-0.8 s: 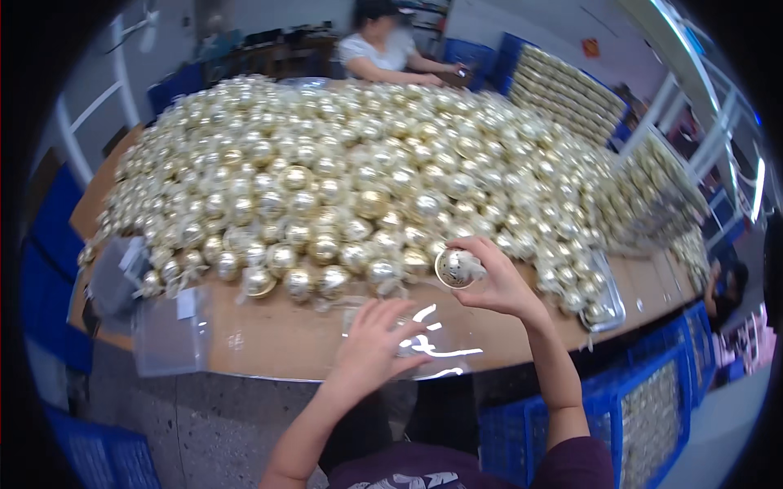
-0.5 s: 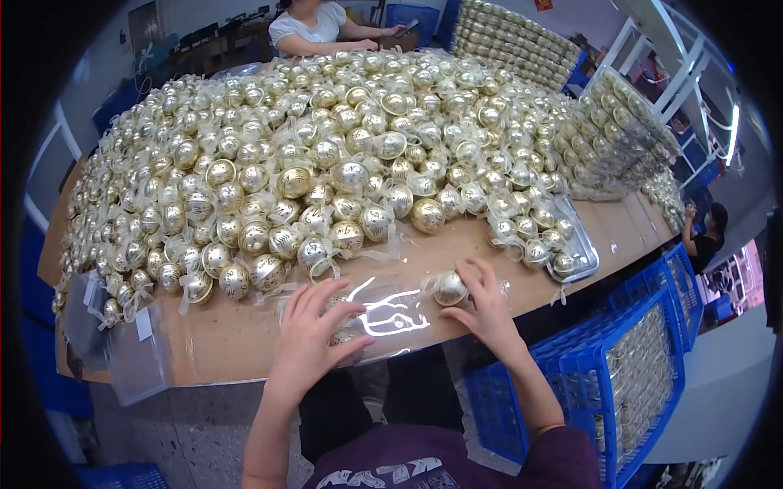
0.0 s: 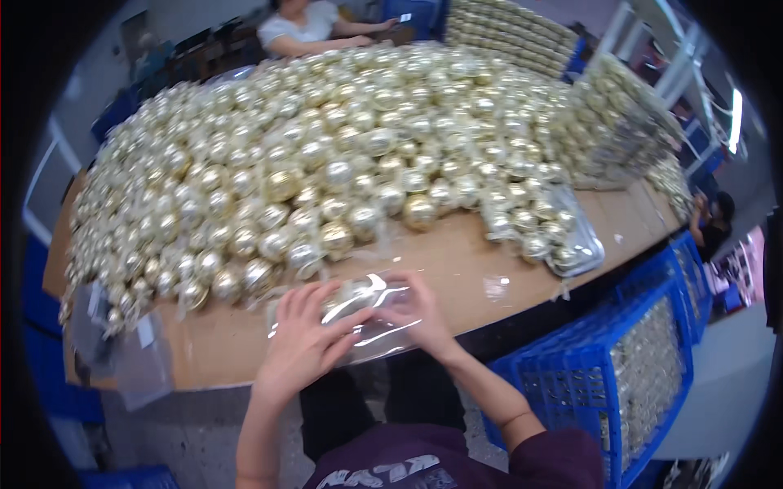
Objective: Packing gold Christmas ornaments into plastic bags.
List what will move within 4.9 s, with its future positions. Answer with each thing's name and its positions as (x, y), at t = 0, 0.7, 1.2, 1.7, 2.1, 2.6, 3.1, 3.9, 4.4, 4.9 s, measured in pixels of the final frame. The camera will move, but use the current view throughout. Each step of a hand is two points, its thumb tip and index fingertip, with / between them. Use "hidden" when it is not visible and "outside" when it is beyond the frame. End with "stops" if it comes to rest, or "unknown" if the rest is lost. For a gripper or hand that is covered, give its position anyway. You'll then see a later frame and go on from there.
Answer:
clear plastic bag of gold ornaments: (346, 318) (342, 319) (347, 318) (341, 327) (328, 314) (330, 275) (333, 280) (346, 278) (342, 285) (340, 285)
gold ball ornament with ribbon: hidden (556, 213) (486, 263) (377, 337) (370, 325) (374, 253) (363, 259) (374, 261) (365, 267) (366, 268)
left hand: (350, 338)/(366, 312) (341, 340)/(354, 315) (345, 336)/(359, 311) (361, 343)/(367, 307) (386, 349)/(373, 266) (327, 279)/(280, 228) (314, 263)/(300, 267) (330, 270)/(311, 280) (322, 254)/(284, 253) (320, 254)/(277, 259)
right hand: (374, 316)/(381, 282) (553, 226)/(557, 201) (478, 292)/(488, 243) (411, 349)/(384, 322) (422, 322)/(451, 268) (373, 279)/(383, 206) (376, 275)/(355, 255) (391, 257)/(397, 259) (363, 259)/(359, 237) (355, 272)/(359, 257)

